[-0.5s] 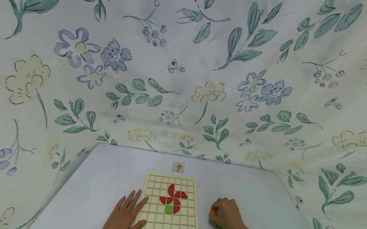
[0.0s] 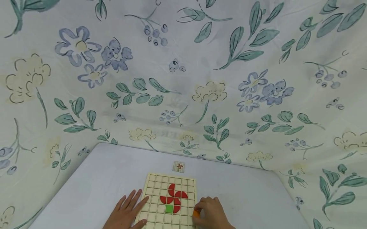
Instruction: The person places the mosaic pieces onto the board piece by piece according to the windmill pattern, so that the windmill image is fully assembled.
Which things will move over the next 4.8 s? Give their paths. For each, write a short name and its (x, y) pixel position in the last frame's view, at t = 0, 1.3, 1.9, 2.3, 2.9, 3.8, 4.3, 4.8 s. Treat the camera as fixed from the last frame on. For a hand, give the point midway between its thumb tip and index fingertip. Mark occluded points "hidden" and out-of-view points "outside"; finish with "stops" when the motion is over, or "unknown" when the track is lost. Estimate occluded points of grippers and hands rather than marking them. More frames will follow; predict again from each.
orange square mosaic tile: (196, 214) (168, 216) stops
right hand: (190, 216) (161, 218) (161, 219) (167, 221) (182, 225) (204, 228) outside (210, 227)

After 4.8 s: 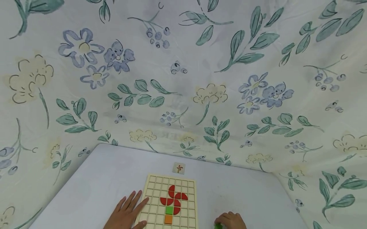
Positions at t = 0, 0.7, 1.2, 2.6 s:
green square mosaic tile: (218, 226) (205, 224) (194, 224) hidden
right hand: (210, 228) (197, 227) (185, 225) outside

